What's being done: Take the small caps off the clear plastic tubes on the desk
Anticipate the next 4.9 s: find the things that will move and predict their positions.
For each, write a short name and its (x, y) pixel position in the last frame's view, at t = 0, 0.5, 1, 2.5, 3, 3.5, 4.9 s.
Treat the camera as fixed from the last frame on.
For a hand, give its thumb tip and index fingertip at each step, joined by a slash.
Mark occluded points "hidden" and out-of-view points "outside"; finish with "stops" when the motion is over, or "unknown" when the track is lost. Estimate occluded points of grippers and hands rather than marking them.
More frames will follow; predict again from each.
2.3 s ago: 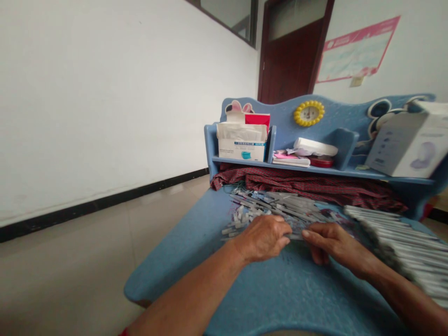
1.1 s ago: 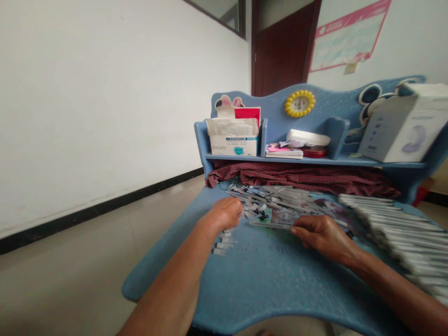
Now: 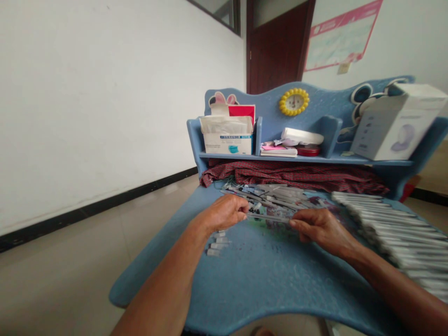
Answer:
clear plastic pen tube: (270, 218) (272, 210) (269, 210) (400, 221) hidden hidden hidden
small translucent cap: (247, 214) (250, 201) (249, 197) hidden hidden hidden hidden
left hand: (243, 218)/(244, 221) (251, 197)/(250, 202) (251, 189)/(246, 199) (268, 200)/(261, 208) (255, 193)/(249, 202) (253, 196)/(247, 206) (246, 199)/(243, 208)
right hand: (291, 223)/(294, 234) (296, 219)/(302, 233) (288, 223)/(294, 238) (423, 225)/(413, 226) (439, 243)/(421, 237) (314, 217)/(317, 225) (307, 211)/(309, 221)

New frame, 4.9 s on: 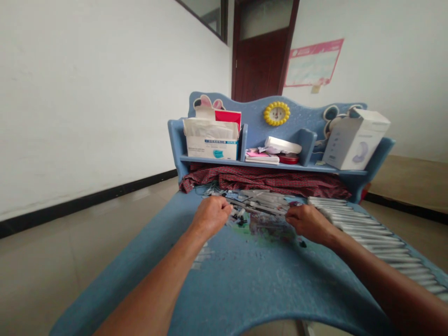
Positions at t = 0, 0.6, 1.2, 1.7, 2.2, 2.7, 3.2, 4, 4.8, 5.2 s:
clear plastic pen tube: hidden hidden (245, 207) (236, 201) (244, 203) (237, 198) (242, 201) (246, 210) (246, 211) (248, 213)
small black end cap: (302, 244) (302, 244) (302, 244) (302, 244) (302, 244) (302, 244) (288, 236) (265, 225) stops
left hand: (232, 207)/(228, 216) (231, 208)/(227, 216) (228, 206)/(224, 215) (228, 194)/(226, 196) (240, 196)/(240, 202) (239, 194)/(241, 201) (244, 199)/(244, 205) (249, 206)/(247, 212) stops
right hand: (289, 217)/(291, 227) (280, 216)/(280, 223) (266, 213)/(266, 219) (266, 217)/(268, 223) (257, 211)/(262, 220) (290, 234)/(300, 237) (292, 239)/(294, 245) (268, 230)/(273, 239) stops

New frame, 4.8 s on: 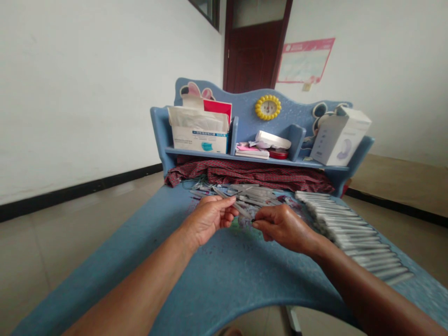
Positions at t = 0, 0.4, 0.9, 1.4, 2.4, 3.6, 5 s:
right hand: (256, 225)/(261, 235) (255, 225)/(260, 235) (253, 224)/(257, 234) (251, 225)/(254, 232) (250, 220)/(252, 227) (251, 220)/(252, 228) (256, 219)/(258, 230)

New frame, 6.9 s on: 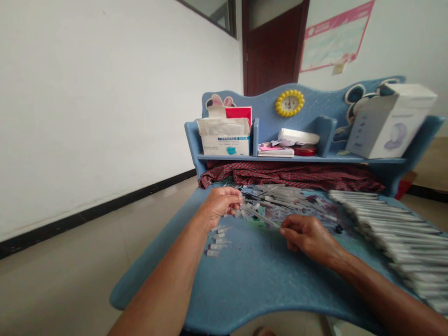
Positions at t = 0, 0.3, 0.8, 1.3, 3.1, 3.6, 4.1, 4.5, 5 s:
small translucent cap: (241, 199) (243, 202) (246, 204) (248, 205) hidden hidden hidden hidden hidden
left hand: (244, 200)/(243, 197) (245, 199)/(241, 199) (247, 201)/(242, 200) (250, 202)/(245, 203) (268, 205)/(264, 211) (267, 204)/(262, 211) (249, 197)/(245, 203) (246, 199)/(242, 204) (248, 203)/(244, 209)

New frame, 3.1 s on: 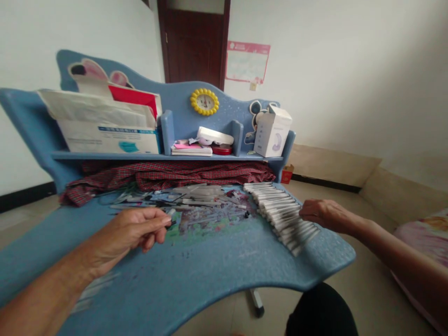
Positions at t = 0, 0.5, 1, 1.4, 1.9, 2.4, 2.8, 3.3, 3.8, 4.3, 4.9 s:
thin black ink refill: hidden hidden hidden hidden hidden hidden (160, 229) (184, 219) (195, 220) (185, 223) (180, 226)
left hand: (172, 221)/(169, 229) (171, 220)/(166, 230) (145, 216)/(140, 225) (143, 220)/(136, 229) (146, 225)/(140, 234) (153, 224)/(148, 234) (154, 216)/(149, 223) (128, 216)/(129, 221) (123, 226)/(140, 214) (134, 227)/(144, 224) (134, 228)/(143, 226)

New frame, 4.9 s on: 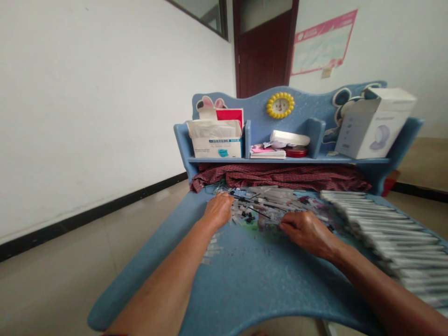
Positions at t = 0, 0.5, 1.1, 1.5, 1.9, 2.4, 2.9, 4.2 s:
thin black ink refill: (262, 215) (262, 215) (262, 215) (270, 206) (270, 208) (270, 212) (272, 213) (235, 234)
clear plastic pen tube: hidden hidden hidden hidden hidden hidden (257, 206) (237, 194)
left hand: (229, 208)/(233, 208) (227, 210)/(233, 209) (230, 208)/(235, 208) (236, 206)/(241, 205) (237, 206)/(242, 205) (240, 208)/(246, 207) (256, 214)/(263, 213) (238, 187)/(237, 182)
right hand: (284, 225)/(290, 237) (283, 226)/(290, 238) (284, 225)/(290, 237) (289, 221)/(293, 234) (291, 221)/(295, 233) (293, 223)/(299, 234) (286, 218)/(290, 231) (277, 227)/(278, 232)

